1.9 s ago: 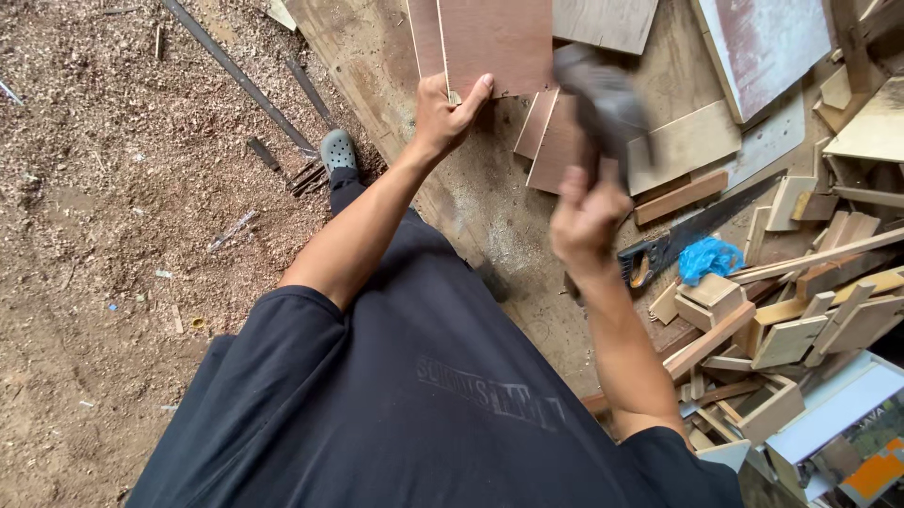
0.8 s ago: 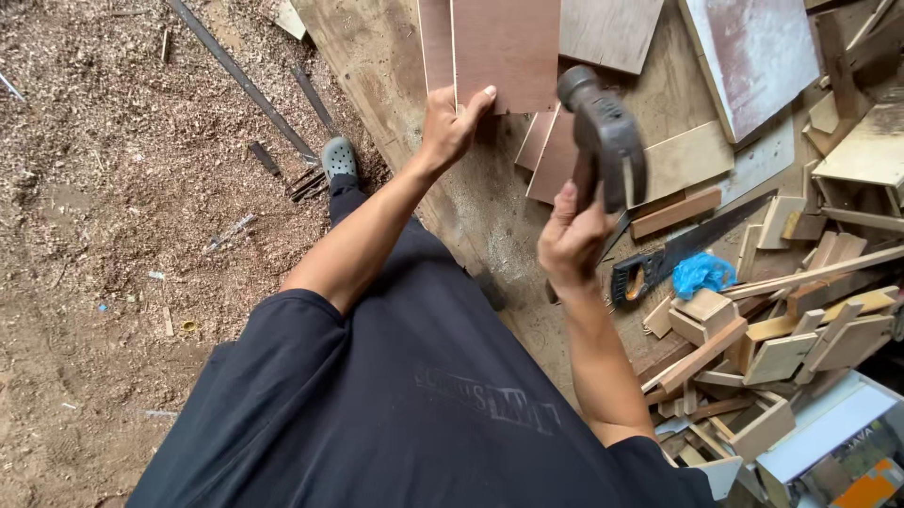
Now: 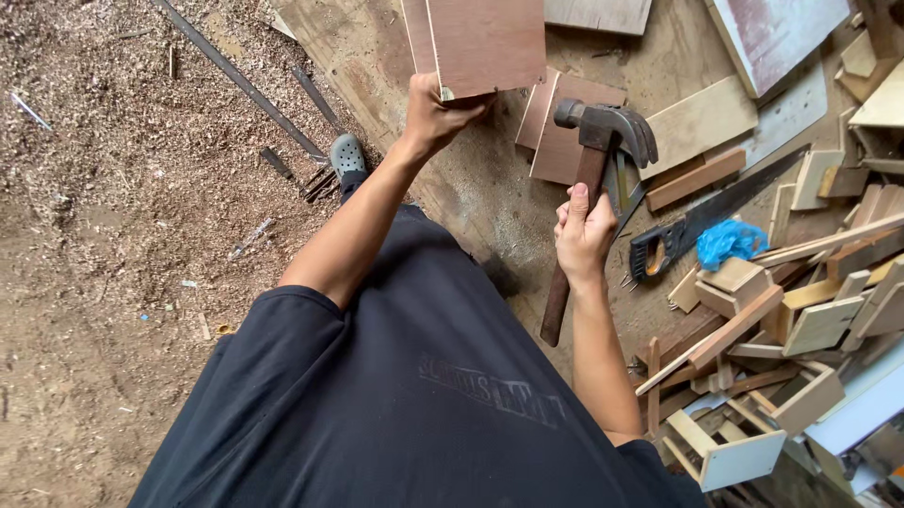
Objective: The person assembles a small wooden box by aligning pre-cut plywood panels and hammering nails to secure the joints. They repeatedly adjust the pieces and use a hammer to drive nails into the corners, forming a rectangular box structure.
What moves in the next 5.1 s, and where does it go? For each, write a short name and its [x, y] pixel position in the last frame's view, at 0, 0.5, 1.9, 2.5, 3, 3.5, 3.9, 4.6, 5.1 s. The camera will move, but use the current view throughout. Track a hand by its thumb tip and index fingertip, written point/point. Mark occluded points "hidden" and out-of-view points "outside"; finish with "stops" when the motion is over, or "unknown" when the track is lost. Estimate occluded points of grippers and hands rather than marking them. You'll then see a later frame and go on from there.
claw hammer with wooden handle: [588, 181] [579, 189] [541, 237] [530, 233] stops
partly assembled reddish plywood box: [480, 40] [480, 38] [527, 66] [536, 79] [504, 79] [515, 42] [474, 36] [502, 41] [540, 29]
left hand: [484, 96]/[482, 89] [476, 84]/[464, 81] [517, 103]/[487, 132] [509, 28]/[506, 55] outside/[505, 31] [500, 50]/[497, 78] [507, 119]/[473, 121] unknown
right hand: [579, 187]/[568, 199] [572, 193]/[559, 205] [535, 227]/[526, 243] [546, 198]/[583, 175] [471, 129]/[587, 84] [484, 125]/[585, 58] [471, 124]/[515, 79] [496, 115]/[564, 69] [559, 187]/[566, 180]

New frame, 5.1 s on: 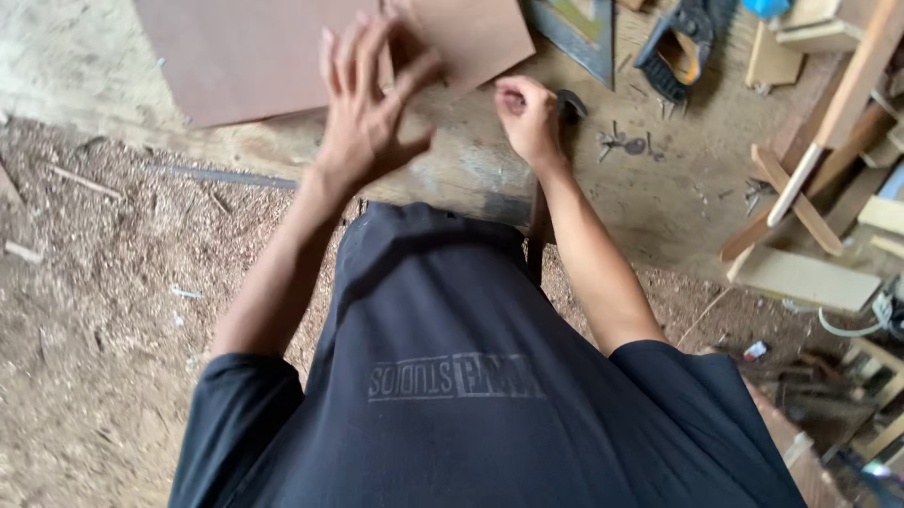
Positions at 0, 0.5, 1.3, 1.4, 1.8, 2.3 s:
partly assembled reddish plywood box: [268, 49] [268, 49] [235, 68] [242, 76] [279, 86] [282, 92]
left hand: [427, 135]/[428, 54] [518, 151]/[532, 127] [250, 66]/[266, 70] [225, 79]/[247, 78] [204, 102]/[224, 84] [206, 110]/[215, 87]
right hand: [496, 92]/[499, 79] [620, 117]/[622, 116] [443, 37]/[459, 45] [408, 30]/[402, 16] [362, 47]/[343, 36] [363, 60]/[349, 41]

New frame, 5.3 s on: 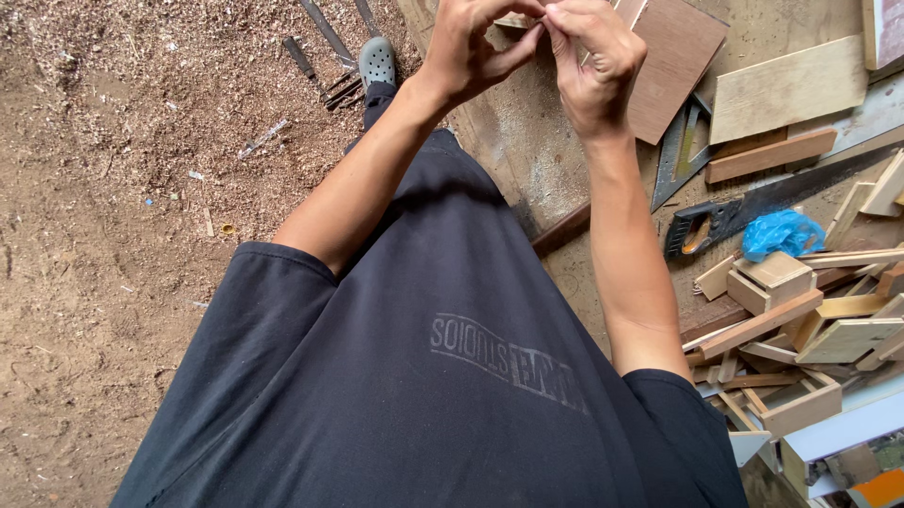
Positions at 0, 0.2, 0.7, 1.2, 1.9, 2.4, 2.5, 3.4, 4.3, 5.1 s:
claw hammer with wooden handle: [568, 227] [568, 227] [588, 208] [639, 149] [606, 112] [606, 113] [599, 111] [630, 116] [598, 113] [584, 116]
partly assembled reddish plywood box: [523, 14] [523, 14] [523, 14] [523, 14] outside outside outside outside outside outside
small metal nail: [544, 16] [554, 12] hidden hidden hidden [539, 31] hidden hidden [537, 30] [532, 37]
left hand: [539, 24]/[543, 7] [544, 23]/[549, 9] [528, 14]/[521, 12] [523, 23]/[518, 19] [526, 33]/[516, 30] [523, 31]/[521, 18] [524, 30]/[521, 19] [548, 43]/[537, 13] [533, 34]/[529, 31] [531, 36]/[522, 49]
right hand: [542, 16]/[542, 12] [578, 20]/[575, 22] [578, 195]/[603, 199] [628, 146]/[618, 137] [593, 115]/[608, 79] [596, 128]/[618, 83] [591, 122]/[604, 86] [625, 117]/[616, 127] [596, 121]/[587, 125] [586, 125]/[597, 92]

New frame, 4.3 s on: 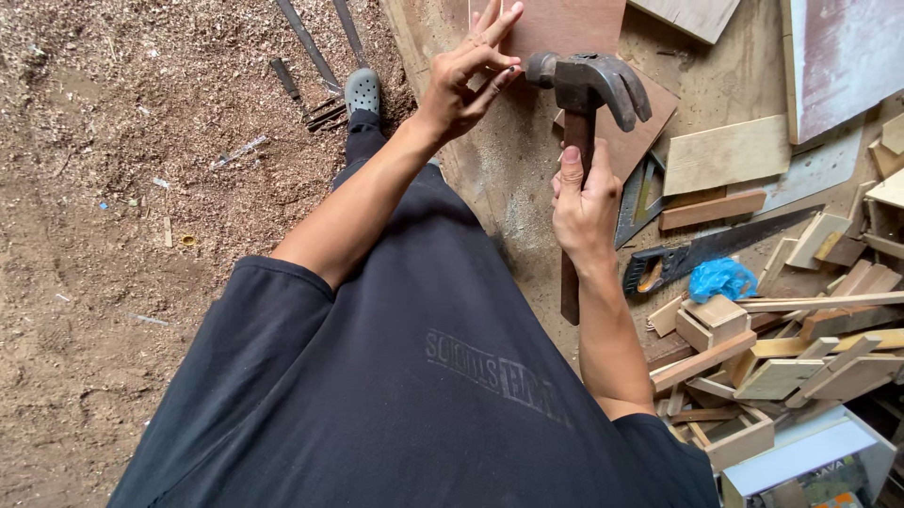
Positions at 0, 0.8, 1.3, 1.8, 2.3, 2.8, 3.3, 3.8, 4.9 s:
claw hammer with wooden handle: [579, 141] [570, 144] [576, 146] [557, 142] [570, 142] [561, 148] [580, 149] [588, 72] [561, 148]
small metal nail: [518, 68] [514, 73] [511, 75] [509, 78] [507, 81] [503, 81] [522, 81] hidden hidden
left hand: [515, 71]/[512, 68] [513, 72]/[505, 82] [516, 74]/[507, 84] [520, 74]/[511, 81] [514, 62]/[505, 63] [519, 70]/[505, 63] [526, 78]/[505, 73] [495, 68]/[494, 69] [499, 81]/[497, 78]
right hand: [571, 150]/[560, 154] [562, 153]/[570, 127] [557, 168]/[564, 139] [554, 154]/[570, 120] [560, 154]/[570, 131] [551, 162]/[546, 150] [569, 163]/[561, 165] [555, 71]/[581, 37] [556, 165]/[559, 135]

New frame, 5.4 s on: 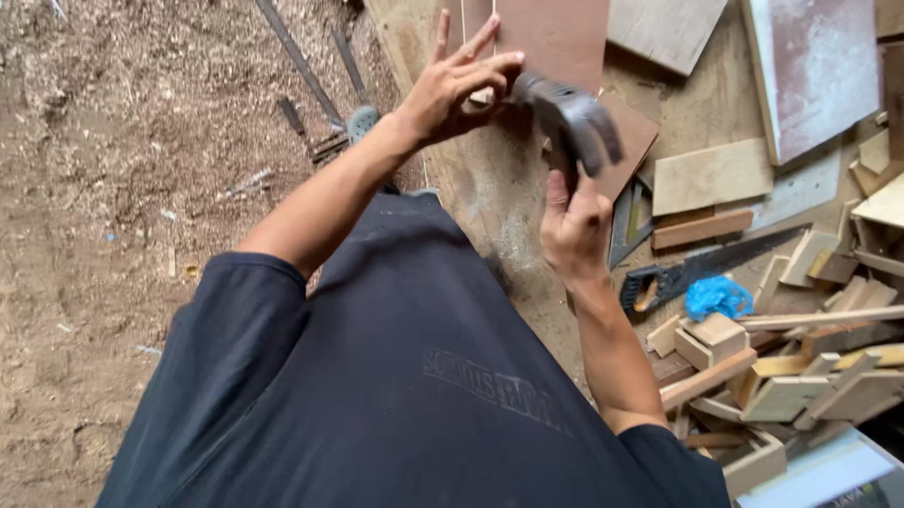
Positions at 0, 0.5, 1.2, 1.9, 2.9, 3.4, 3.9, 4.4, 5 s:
claw hammer with wooden handle: [566, 155] [603, 180] [555, 168] [587, 194] [590, 184] [589, 188] [583, 180] [610, 180] [617, 185]
partly assembled reddish plywood box: [540, 40] [540, 36] [533, 37] [499, 4] outside outside outside outside outside
left hand: [491, 97]/[498, 88] [496, 93]/[497, 83] [485, 93]/[487, 74] [515, 103]/[556, 71] [539, 90]/[540, 90] [531, 73]/[555, 75] [539, 88]/[549, 76] [546, 86]/[547, 73] [531, 89]/[534, 76]
right hand: [555, 174]/[559, 154] [591, 206]/[604, 165] [545, 182]/[572, 155] [579, 196]/[559, 197] [578, 174]/[560, 181] [579, 181]/[560, 184] [571, 175]/[554, 189] [593, 183]/[577, 183] [597, 183]/[581, 198]

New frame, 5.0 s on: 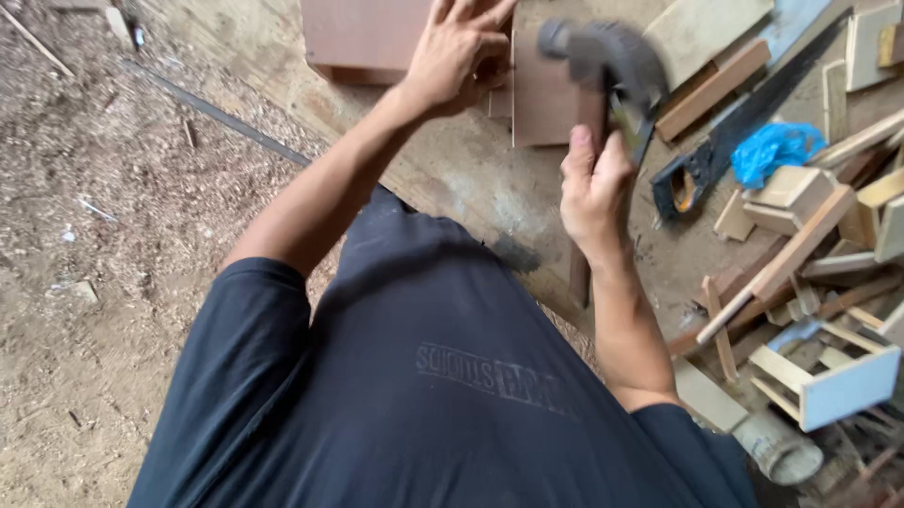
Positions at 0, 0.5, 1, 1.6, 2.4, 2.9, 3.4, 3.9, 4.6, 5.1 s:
claw hammer with wooden handle: [592, 124] [574, 120] [577, 118] [565, 143] [548, 147] [604, 158] [576, 224] [559, 229] stops
partly assembled reddish plywood box: [398, 28] [392, 27] [385, 32] [393, 30] [388, 25] [396, 25] [409, 36] [425, 48] [386, 49] [441, 66]
left hand: [493, 81]/[489, 69] [494, 82]/[503, 35] [501, 48]/[498, 8] [497, 38]/[504, 6] [494, 37]/outside [486, 104]/outside unknown
right hand: [578, 131]/[579, 151] [568, 120]/[561, 134] [575, 122]/[566, 140] [556, 142]/[556, 170] [550, 136]/[552, 155] [603, 153]/[589, 165] [550, 200]/[546, 214] [483, 168]/[512, 130] [434, 128]/[441, 119] [488, 128]/[506, 122]

